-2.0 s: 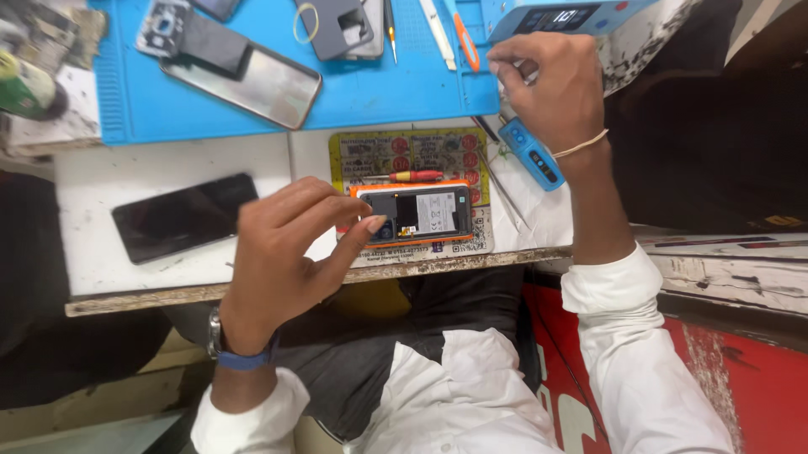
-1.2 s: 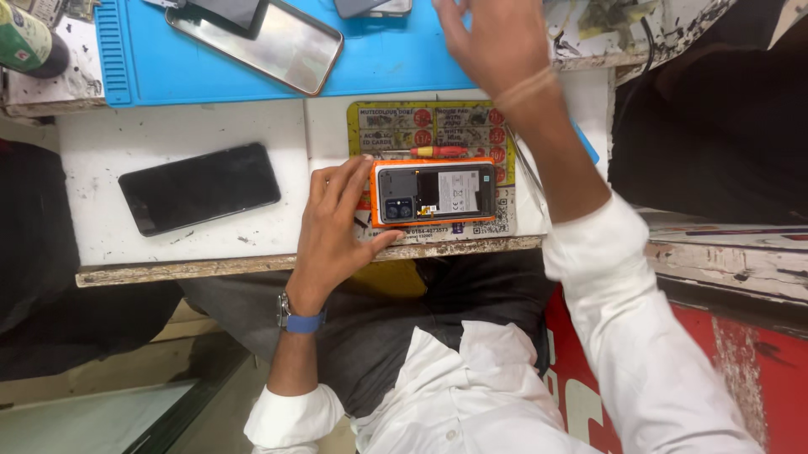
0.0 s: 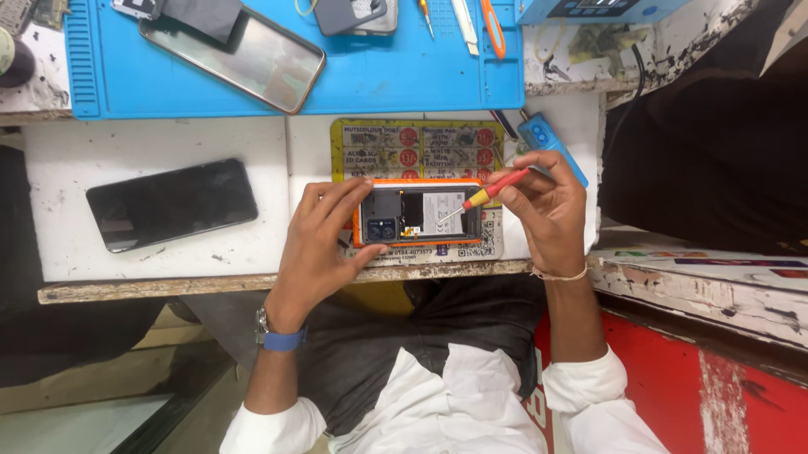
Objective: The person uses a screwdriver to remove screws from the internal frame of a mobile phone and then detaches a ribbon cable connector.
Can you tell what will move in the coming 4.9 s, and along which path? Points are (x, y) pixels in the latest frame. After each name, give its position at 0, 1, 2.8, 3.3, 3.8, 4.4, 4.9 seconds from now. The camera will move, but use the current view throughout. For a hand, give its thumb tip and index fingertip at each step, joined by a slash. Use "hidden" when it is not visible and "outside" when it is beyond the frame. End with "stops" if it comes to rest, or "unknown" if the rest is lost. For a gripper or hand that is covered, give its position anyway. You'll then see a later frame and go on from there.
red screwdriver with yellow band: (490, 192) (451, 144) hidden hidden outside stops
red screwdriver with yellow cap: hidden hidden hidden hidden outside (465, 210) (538, 180)
left hand: (383, 254)/(369, 182) (375, 253)/(367, 191) (361, 248)/(344, 191) (360, 250)/(343, 201) (373, 246)/(361, 178) (467, 199)/(465, 167) (440, 166)/(438, 152)
right hand: (504, 191)/(519, 162) (472, 148)/(496, 136) unknown

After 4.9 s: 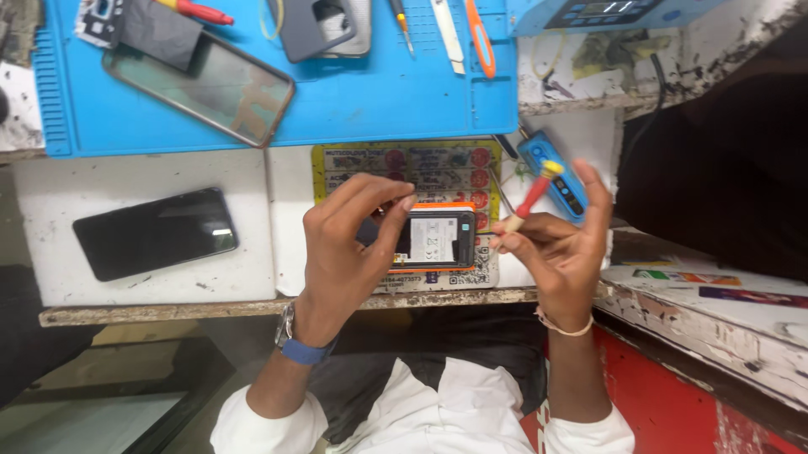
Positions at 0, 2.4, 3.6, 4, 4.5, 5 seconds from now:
red screwdriver with yellow cap: (528, 203) (486, 240) (420, 254) (420, 254) (421, 254) (467, 219)
right hand: (507, 232)/(572, 165) (479, 274)/(502, 201) (417, 255)/(424, 251) (416, 256)/(425, 250) (414, 256)/(426, 249) (450, 232)/(504, 189)

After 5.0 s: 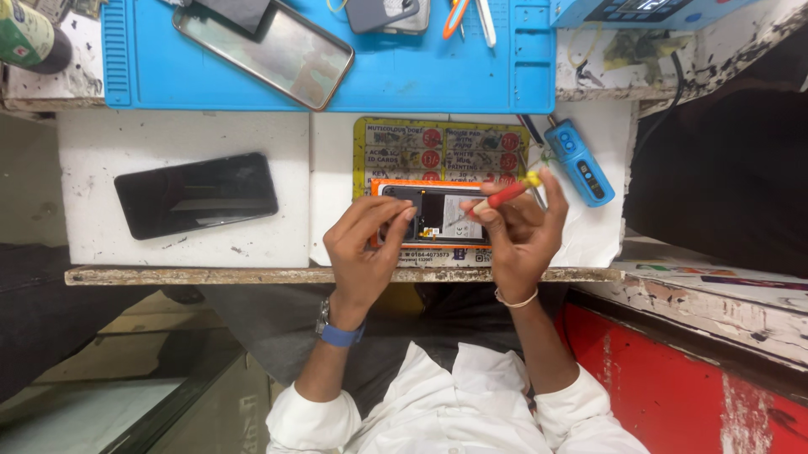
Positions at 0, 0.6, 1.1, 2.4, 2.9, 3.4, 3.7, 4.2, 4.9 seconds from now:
red screwdriver with yellow cap: (501, 197) (506, 203) (503, 202) (504, 197) (495, 197) (490, 195) (477, 179) (476, 176) (456, 180)
left hand: (411, 212)/(408, 204) (434, 226)/(423, 218) (434, 228)/(424, 221) (430, 228)/(430, 219) (429, 226)/(429, 217) (431, 215)/(427, 205) (417, 208)/(419, 192) (403, 209)/(415, 189) (391, 205)/(424, 185)
right hand: (484, 209)/(538, 169) (481, 218)/(557, 180) (472, 216)/(550, 177) (470, 213)/(551, 174) (463, 216)/(538, 171) (458, 208)/(529, 175) (449, 193)/(515, 157) (447, 190)/(517, 156) (439, 189)/(483, 162)

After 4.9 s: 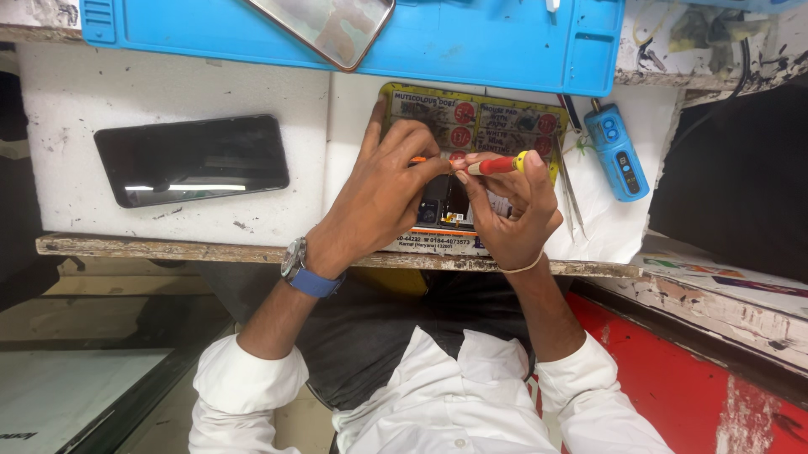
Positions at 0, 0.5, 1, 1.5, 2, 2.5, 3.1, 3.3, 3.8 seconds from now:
red screwdriver with yellow cap: (495, 165) (491, 168) (492, 166) (489, 167) (482, 168) (479, 155) (478, 169) (475, 167) (481, 155)
left hand: (412, 186)/(451, 166) (415, 186)/(450, 168) (426, 184)/(445, 171) (426, 203)/(436, 167) (423, 238)/(426, 174) (420, 235)/(423, 175) (420, 236)/(421, 180) (419, 237)/(423, 173) (419, 234)/(419, 173)
right hand: (469, 173)/(535, 148) (467, 175)/(529, 153) (467, 173)/(528, 150) (467, 177)/(520, 154) (459, 173)/(508, 154) (463, 168)/(501, 141) (457, 179)/(503, 161) (458, 178)/(498, 158) (459, 173)/(507, 149)

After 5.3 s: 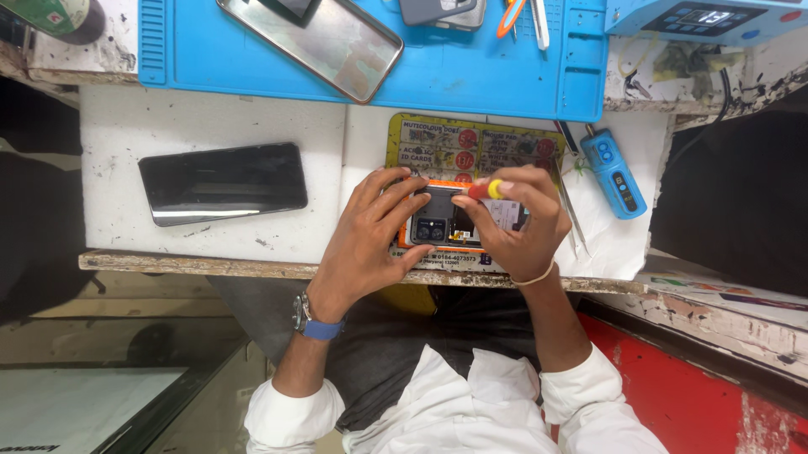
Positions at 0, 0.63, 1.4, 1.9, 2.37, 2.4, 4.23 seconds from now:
red screwdriver with yellow cap: (480, 190) (485, 180) (483, 186) (476, 188) (508, 165) (521, 164) (649, 170)
left hand: (428, 254)/(427, 199) (428, 253)/(428, 199) (428, 252)/(428, 203) (429, 253)/(429, 203) (439, 250)/(435, 195) (443, 245)/(439, 193) (584, 56)/(584, 45)
right hand: (458, 199)/(501, 180) (469, 194)/(511, 174) (465, 190)/(510, 174) (462, 192)/(501, 177) (482, 180)/(538, 146) (498, 175)/(562, 144) (604, 173)/(695, 169)

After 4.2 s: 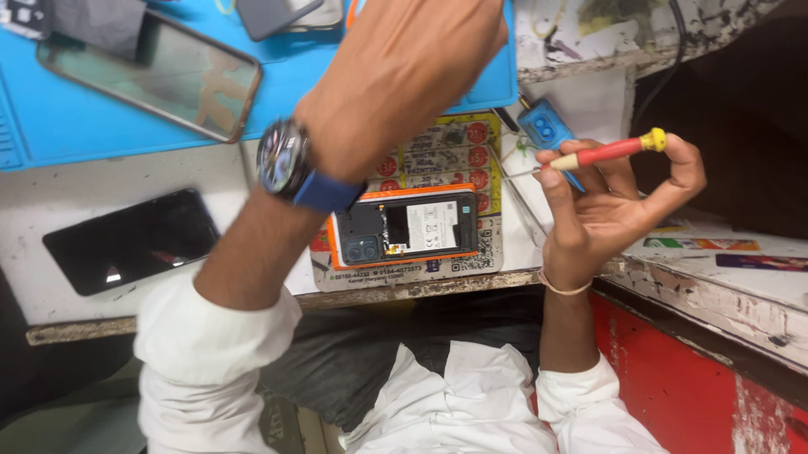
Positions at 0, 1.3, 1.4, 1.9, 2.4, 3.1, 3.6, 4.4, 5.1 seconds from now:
red screwdriver with yellow cap: (598, 154) (466, 245) (463, 245) (461, 246) (455, 235) (436, 237) (432, 234) (428, 240) (367, 265)
left hand: (473, 36)/(466, 24) (395, 270)/(378, 259) (395, 269)/(378, 259) (396, 264)/(379, 261) (387, 255)/(374, 249) (379, 250)/(376, 246) (375, 249)/(375, 246) (366, 248)/(374, 239) (360, 282)/(339, 218)
right hand: (548, 161)/(654, 148) (434, 251)/(507, 238) (433, 253)/(507, 236) (431, 253)/(502, 236) (427, 242)/(491, 229) (417, 239)/(465, 231) (412, 237)/(460, 224) (412, 243)/(455, 240) (368, 271)/(380, 270)

